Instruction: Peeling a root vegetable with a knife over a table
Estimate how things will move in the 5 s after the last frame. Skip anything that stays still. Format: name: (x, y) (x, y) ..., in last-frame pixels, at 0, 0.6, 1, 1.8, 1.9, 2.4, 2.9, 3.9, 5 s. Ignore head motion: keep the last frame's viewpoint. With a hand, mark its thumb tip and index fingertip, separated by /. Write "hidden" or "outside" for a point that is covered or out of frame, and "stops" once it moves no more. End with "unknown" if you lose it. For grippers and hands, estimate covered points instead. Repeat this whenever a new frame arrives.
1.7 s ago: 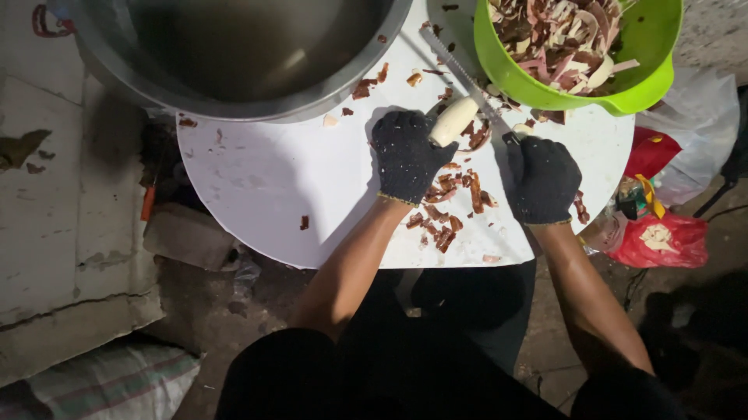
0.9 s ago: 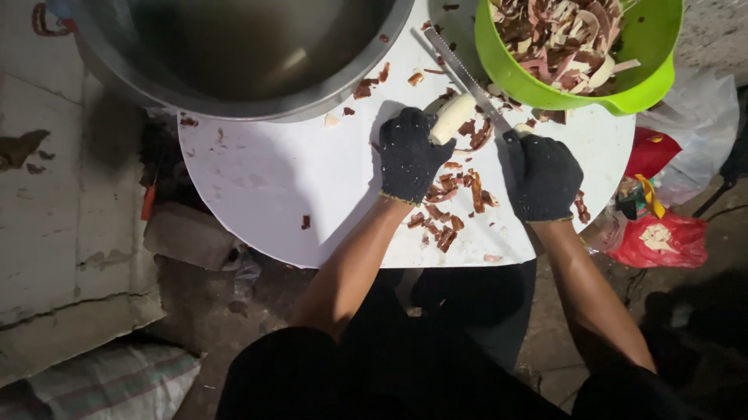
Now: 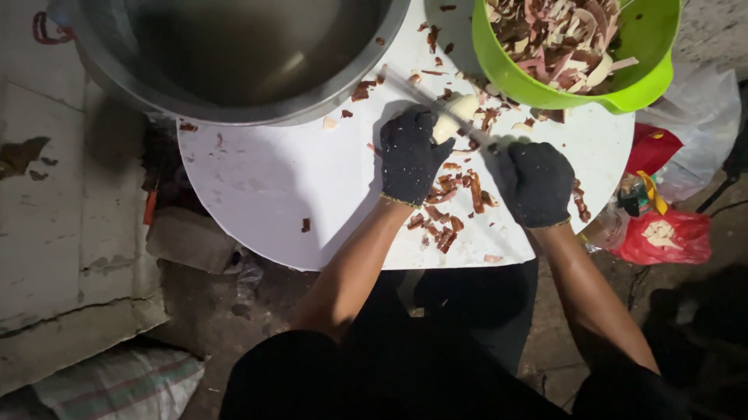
serrated knife with black handle: (451, 114) (474, 83) (476, 86) (450, 111) (478, 83) (476, 85) (471, 90) (449, 108) (479, 81)
left hand: (455, 138)/(434, 116) (462, 143)/(438, 120) (456, 145)/(432, 122) (455, 143)/(437, 123) (463, 141)/(441, 121) (452, 143)/(440, 120) (458, 143)/(451, 120) (457, 133)/(437, 106) (457, 140)/(444, 113)
right hand: (499, 151)/(510, 162) (509, 139)/(522, 154) (511, 137)/(522, 149) (496, 149)/(512, 162) (512, 134)/(524, 149) (515, 139)/(527, 152) (510, 139)/(521, 151) (500, 149)/(515, 163) (516, 133)/(526, 148)

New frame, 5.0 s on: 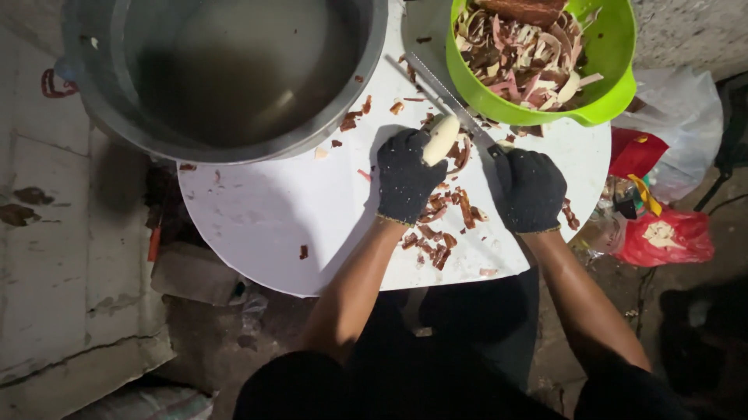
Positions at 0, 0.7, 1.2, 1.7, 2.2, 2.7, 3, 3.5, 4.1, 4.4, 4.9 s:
serrated knife with black handle: (457, 107) (458, 108) (453, 109) (450, 109) (457, 105) (457, 109) (440, 128) (445, 126) (456, 110) (462, 110) (463, 115)
left hand: (443, 163)/(428, 138) (440, 164)/(430, 142) (446, 164)/(423, 147) (447, 164)/(420, 149) (453, 166)/(420, 154) (460, 164)/(424, 151) (462, 161)/(427, 145) (442, 159)/(428, 135) (446, 157)/(427, 139) (447, 156)/(424, 139) (440, 156)/(423, 137)
right hand: (495, 153)/(507, 167) (493, 153)/(507, 170) (494, 157)/(507, 171) (492, 158)/(503, 168) (495, 156)/(507, 165) (493, 153)/(507, 163) (485, 167)/(499, 175) (487, 165)/(502, 172) (500, 160)/(508, 166) stops

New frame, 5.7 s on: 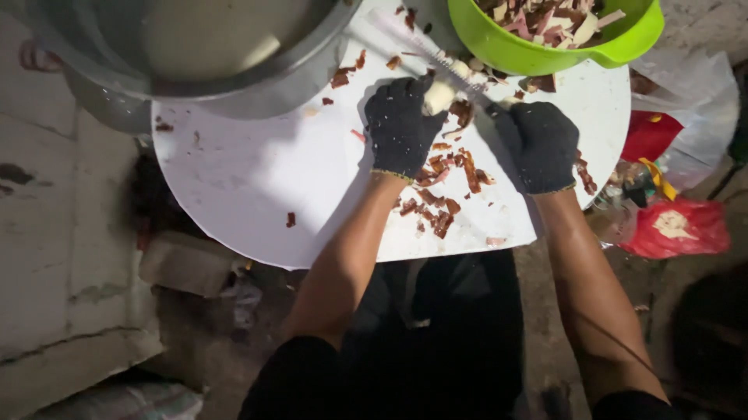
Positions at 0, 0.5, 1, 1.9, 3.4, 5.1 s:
peeled white root vegetable: (444, 90) (444, 91) (444, 89) (448, 96) (443, 86) (436, 106)
serrated knife with black handle: (449, 70) (461, 59) (467, 55) (457, 56) (464, 52) hidden
left hand: (444, 109)/(431, 78) (442, 115)/(432, 85) (429, 120)/(438, 87) (438, 121)/(441, 100) (443, 104)/(425, 81) (442, 121)/(414, 88)
right hand: (502, 113)/(511, 126) (507, 107)/(515, 117) (510, 103)/(523, 123) (502, 103)/(514, 115) (510, 106)/(518, 116) (501, 112)/(509, 111)

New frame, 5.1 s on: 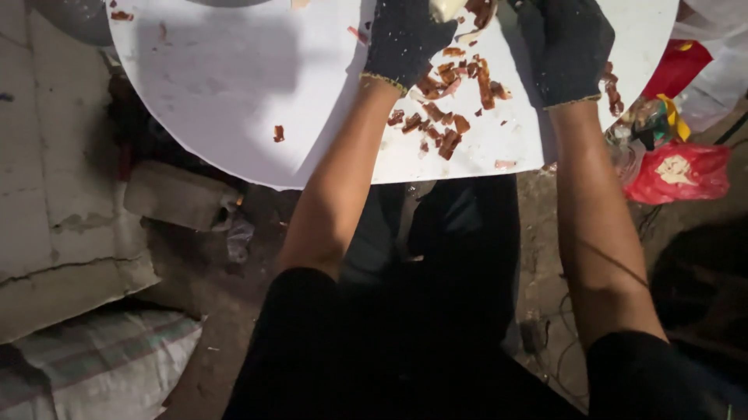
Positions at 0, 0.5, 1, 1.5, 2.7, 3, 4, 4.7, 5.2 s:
peeled white root vegetable: (448, 6) (446, 1) outside outside outside outside outside outside outside
serrated knife with black handle: hidden (508, 2) outside outside outside outside outside outside outside
right hand: (528, 6)/(537, 7) (520, 11)/(528, 26) (509, 20)/(526, 36) outside/(536, 10) outside/(542, 21) (515, 11)/(529, 36) (517, 0)/(526, 40) outside/(545, 27) outside/(532, 28)

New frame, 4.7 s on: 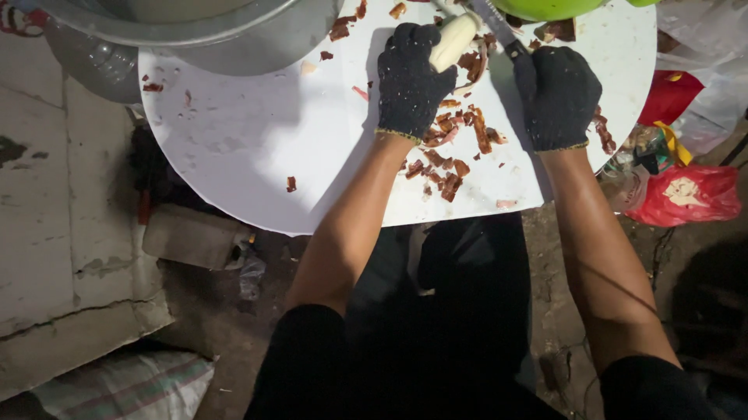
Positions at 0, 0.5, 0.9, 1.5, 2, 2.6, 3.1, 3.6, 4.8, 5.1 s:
serrated knife with black handle: (486, 14) (463, 24) (470, 16) (455, 30) (478, 14) (461, 20) (469, 19) (457, 28) (478, 18) (483, 10)
left hand: (449, 71)/(439, 41) (447, 66)/(439, 45) (472, 60)/(441, 44) (455, 53)/(436, 30) (456, 51)/(436, 32) (454, 52)/(439, 41) (453, 66)/(435, 38) (461, 62)/(433, 37) (448, 76)/(446, 39) (451, 81)/(448, 42)
right hand: (518, 52)/(533, 80) (513, 59)/(520, 81) (517, 59)/(521, 77) (507, 67)/(520, 92) (520, 57)/(529, 74) (515, 61)/(520, 88) (517, 57)/(517, 71) (498, 66)/(519, 96) (520, 58)/(525, 77) (522, 54)/(531, 73)

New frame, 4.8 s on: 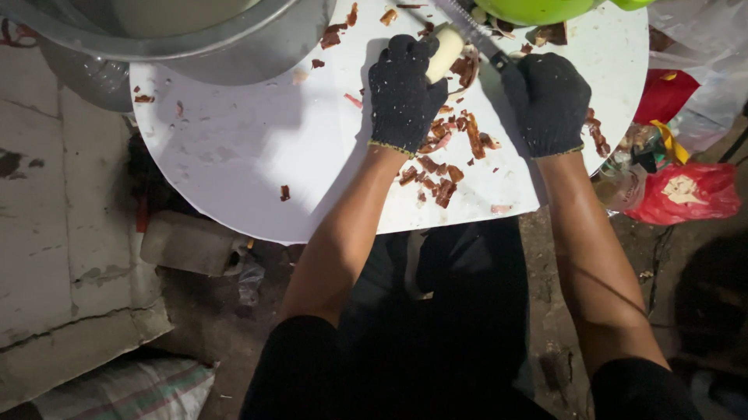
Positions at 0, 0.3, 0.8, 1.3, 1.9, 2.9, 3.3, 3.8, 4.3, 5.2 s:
peeled white root vegetable: (444, 52) (451, 50) (458, 54) (458, 53) (459, 55) (447, 56) (446, 57) stops
serrated knife with black handle: (467, 26) (473, 17) (465, 19) (469, 14) (451, 26) (446, 29) (449, 20) (440, 26) (441, 36) (428, 34)
left hand: (439, 83)/(436, 46) (443, 88)/(438, 50) (451, 84)/(452, 61) (441, 88)/(451, 68) (443, 93)/(454, 64) (440, 96)/(443, 71) (438, 87)/(440, 66) (441, 74)/(428, 33) (442, 80)/(428, 41) (457, 74)/(424, 53)
right hand: (510, 65)/(516, 83) (513, 60)/(522, 78) (511, 59)/(524, 77) (513, 60)/(523, 81) (495, 65)/(515, 98) (491, 69)/(511, 100) (504, 63)/(510, 91) (492, 73)/(506, 83) (490, 84)/(505, 80) (486, 82)/(502, 82)

